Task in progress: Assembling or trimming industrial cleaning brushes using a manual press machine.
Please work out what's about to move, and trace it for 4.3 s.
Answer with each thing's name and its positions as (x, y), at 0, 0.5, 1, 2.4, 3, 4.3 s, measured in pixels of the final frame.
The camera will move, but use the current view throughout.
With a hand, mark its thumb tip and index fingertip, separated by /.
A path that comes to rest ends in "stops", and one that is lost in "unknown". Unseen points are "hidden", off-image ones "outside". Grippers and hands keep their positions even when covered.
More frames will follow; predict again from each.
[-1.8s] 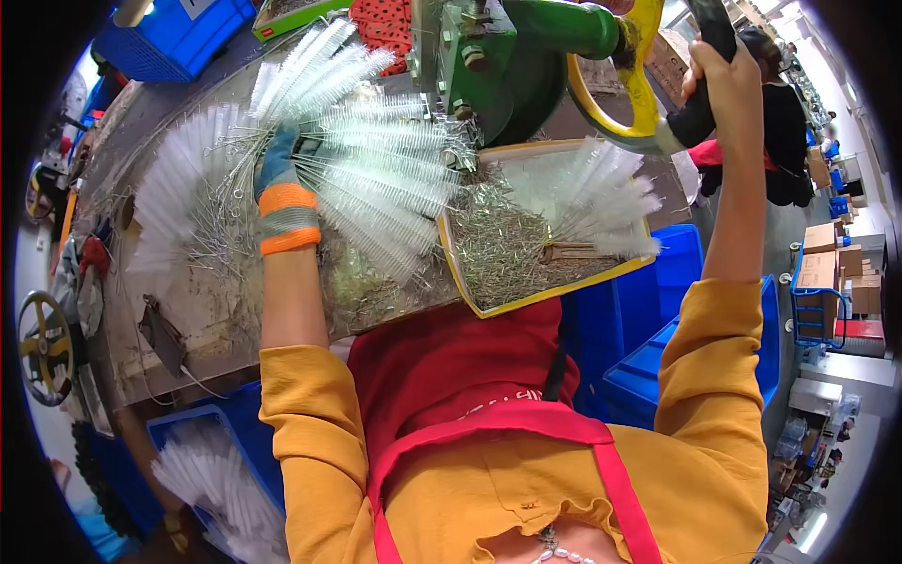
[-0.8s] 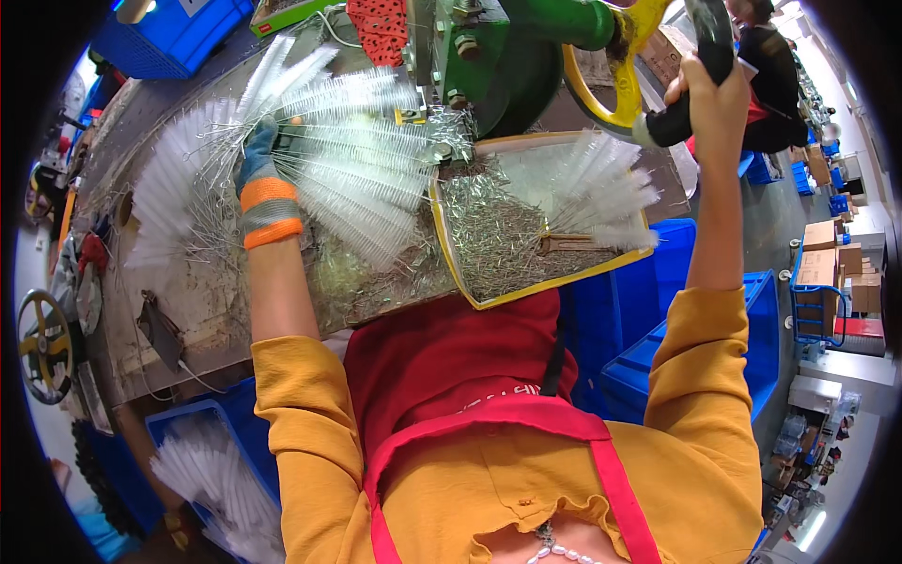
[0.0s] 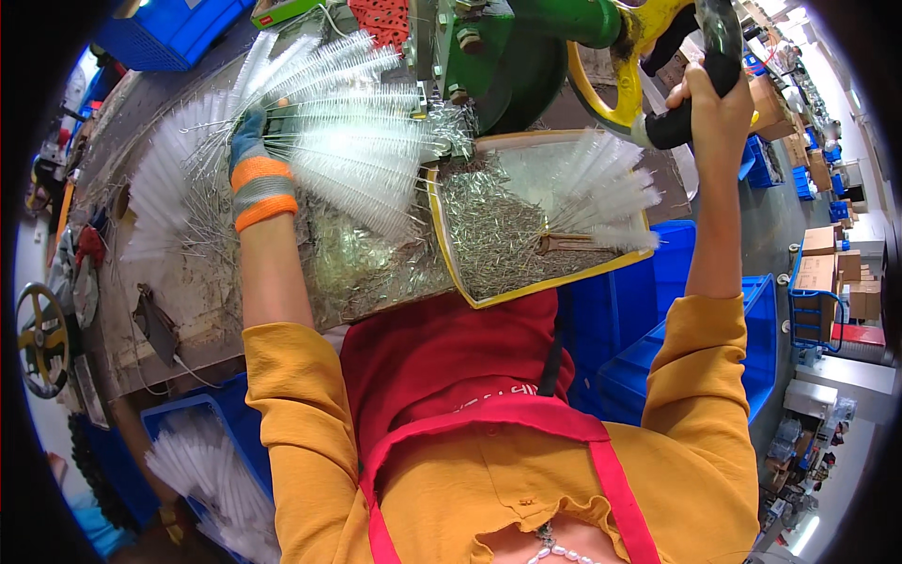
left hand: (255, 111)/(267, 107) (268, 109)/(276, 111) (260, 102)/(270, 105) (276, 117)/(271, 114) (277, 112)/(261, 108) (282, 107)/(268, 104)
right hand: (689, 70)/(689, 71) (671, 98)/(686, 99) (692, 60)/(694, 66) (682, 85)/(691, 84) (670, 93)/(679, 93) (684, 89)/(689, 89)

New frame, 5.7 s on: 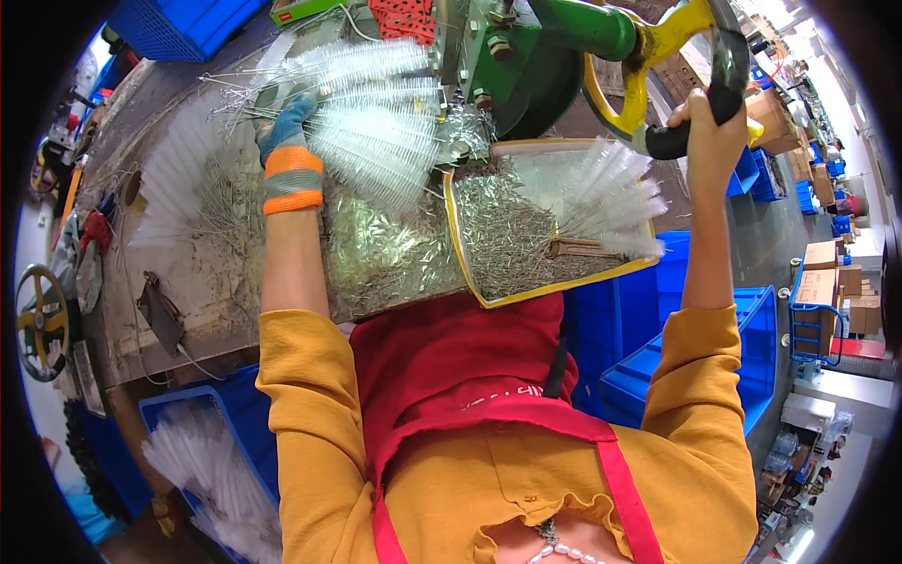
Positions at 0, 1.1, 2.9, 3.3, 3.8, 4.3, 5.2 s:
left hand: (298, 101)/(285, 99) (302, 107)/(297, 99) (312, 84)/(292, 78) (315, 82)/(292, 78) (311, 79)/(296, 82) (308, 80)/(292, 82) (308, 95)/(303, 96)
right hand: (696, 102)/(704, 99) (692, 101)/(699, 101) (698, 67)/(698, 70) (681, 100)/(696, 98) (700, 79)/(702, 81) (683, 100)/(700, 101) (680, 108)/(696, 109)

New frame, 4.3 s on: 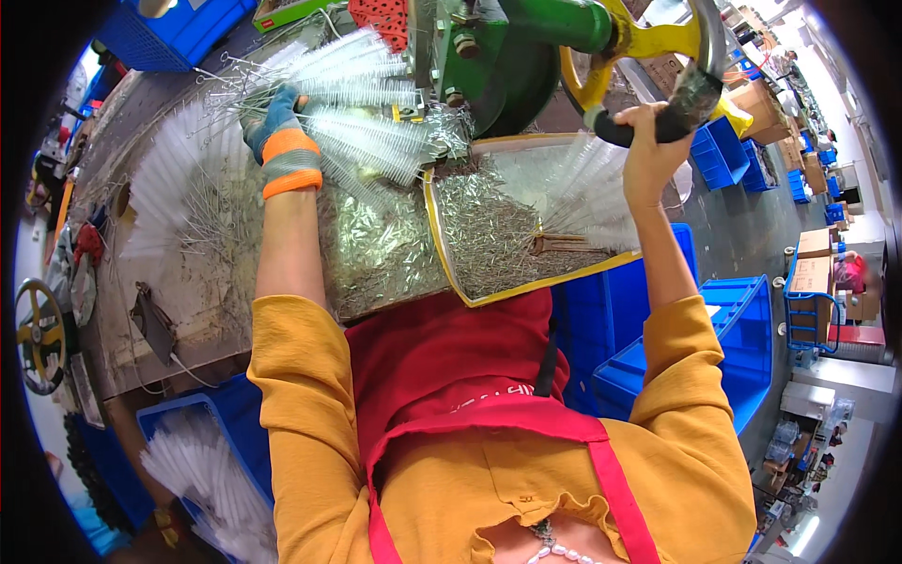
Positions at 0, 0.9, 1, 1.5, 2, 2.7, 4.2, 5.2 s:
bundle of white wire-stem brushes: (338, 102) (340, 108) (345, 108) (340, 95) (336, 96) (335, 89) (332, 74) (331, 72)
left hand: (288, 87)/(272, 89) (289, 101)/(285, 102) (291, 104)/(284, 106) (300, 91)/(277, 93) (297, 90)/(271, 90) (306, 100)/(270, 94) (297, 76)/(260, 79) (309, 81)/(267, 85)
right hand: (662, 88)/(681, 88) (660, 97)/(676, 97) (665, 94)/(677, 93) (680, 80)/(689, 79) (671, 79)/(684, 79) (680, 52)/(679, 55) (674, 79)/(682, 80) (662, 96)/(676, 95)

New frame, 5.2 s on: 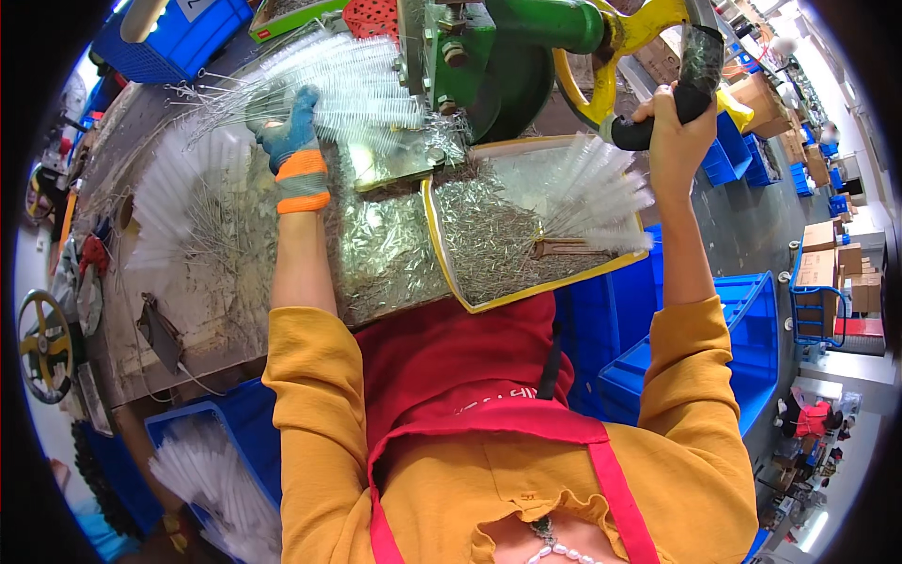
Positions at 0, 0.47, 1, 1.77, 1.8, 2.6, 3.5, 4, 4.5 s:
bundle of white wire-stem brushes: (327, 82) (316, 77) (317, 82) (317, 77) (316, 78) (313, 71) (315, 75) (306, 98) (246, 126)
left hand: (305, 92)/(265, 97) (304, 80)/(262, 86) (309, 88)/(262, 97) (313, 84)/(268, 93) (314, 83)/(268, 93) (307, 76)/(268, 102) (312, 78)/(276, 93) (303, 132)/(255, 170) (255, 158)/(225, 173)
right hand: (658, 95)/(672, 94) (675, 68)/(678, 68) (649, 99)/(666, 96) (665, 75)/(680, 76) (660, 82)/(674, 82) (677, 47)/(680, 56) (651, 102)/(668, 101) (465, 97)/(434, 55) (188, 208)/(189, 193)

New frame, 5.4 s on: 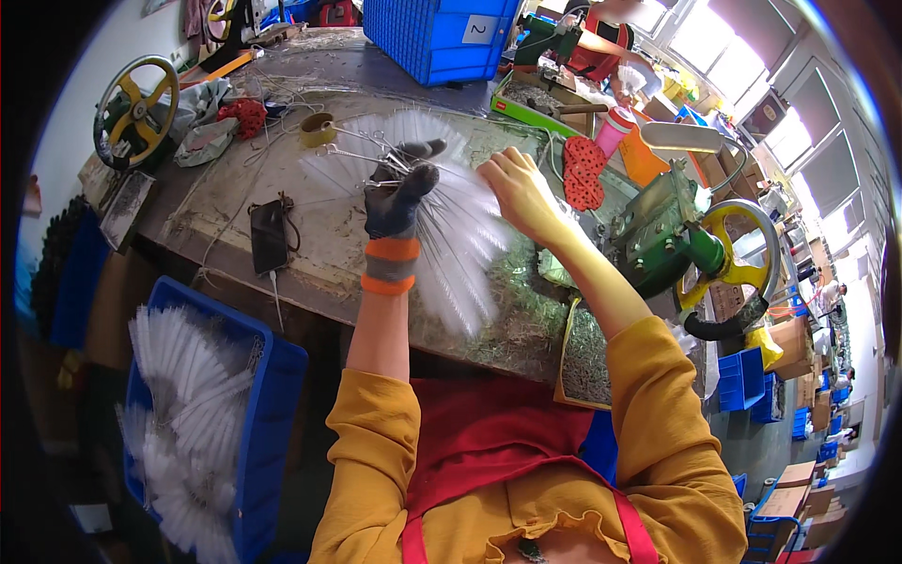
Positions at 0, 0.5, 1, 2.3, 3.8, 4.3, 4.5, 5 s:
bundle of white wire-stem brushes: (448, 226) (458, 231) (464, 254) (450, 267) (105, 497) (145, 486) (142, 467) (142, 467)
single white wire-stem brush: hidden hidden hidden (523, 125) (519, 215) (563, 197) (572, 170) (433, 106)
left hand: (430, 168)/(426, 146) (471, 164)/(467, 149) (479, 176)/(477, 163) (529, 342)/(555, 315) (113, 437)/(97, 434) (157, 440)/(142, 422) (133, 408)/(117, 384) (361, 206)/(358, 212)
right hand: (494, 186)/(486, 176) (476, 124)/(473, 72) (429, 165)/(436, 126) (541, 146)/(537, 145) (537, 312)/(531, 297) (532, 284)/(521, 270) (522, 249)/(516, 241) (457, 172)/(453, 178)

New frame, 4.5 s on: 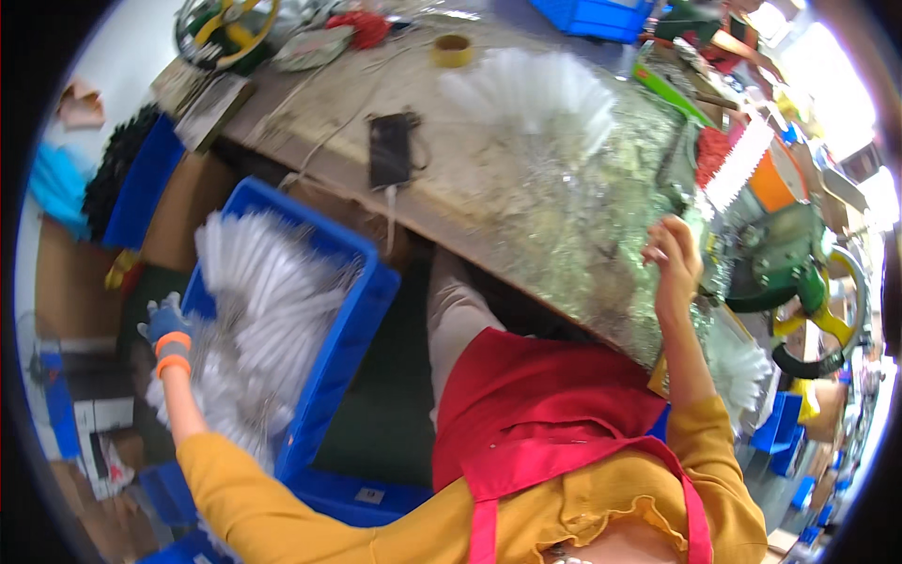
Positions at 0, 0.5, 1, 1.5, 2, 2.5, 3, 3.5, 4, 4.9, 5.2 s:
bundle of white wire-stem brushes: (536, 106) (536, 106) (535, 93) (556, 109) (587, 135) (607, 144) (625, 103) (634, 142) (646, 141) (668, 140) (617, 154)
single white wire-stem brush: (733, 169) (590, 55) (614, 89) hidden hidden hidden hidden hidden hidden hidden hidden
left hand: (189, 317)/(175, 290) (507, 138)/(496, 144) (527, 121)/(504, 123) (557, 144)/(556, 147) (585, 166)/(577, 168) (568, 188)/(568, 192) (509, 121)/(496, 119) (600, 224)/(598, 219) (680, 311)/(678, 304) (650, 275)/(649, 270) (637, 260)/(636, 256)
right hand: (670, 230)/(664, 220) (607, 129)/(599, 134) (598, 145)/(593, 156) (570, 130)/(563, 132) (599, 170)/(601, 168) (584, 188)/(589, 194) (628, 164)/(633, 157) (589, 205)/(603, 196) (614, 198)/(622, 190) (629, 214)/(647, 206) (584, 222)/(588, 210)

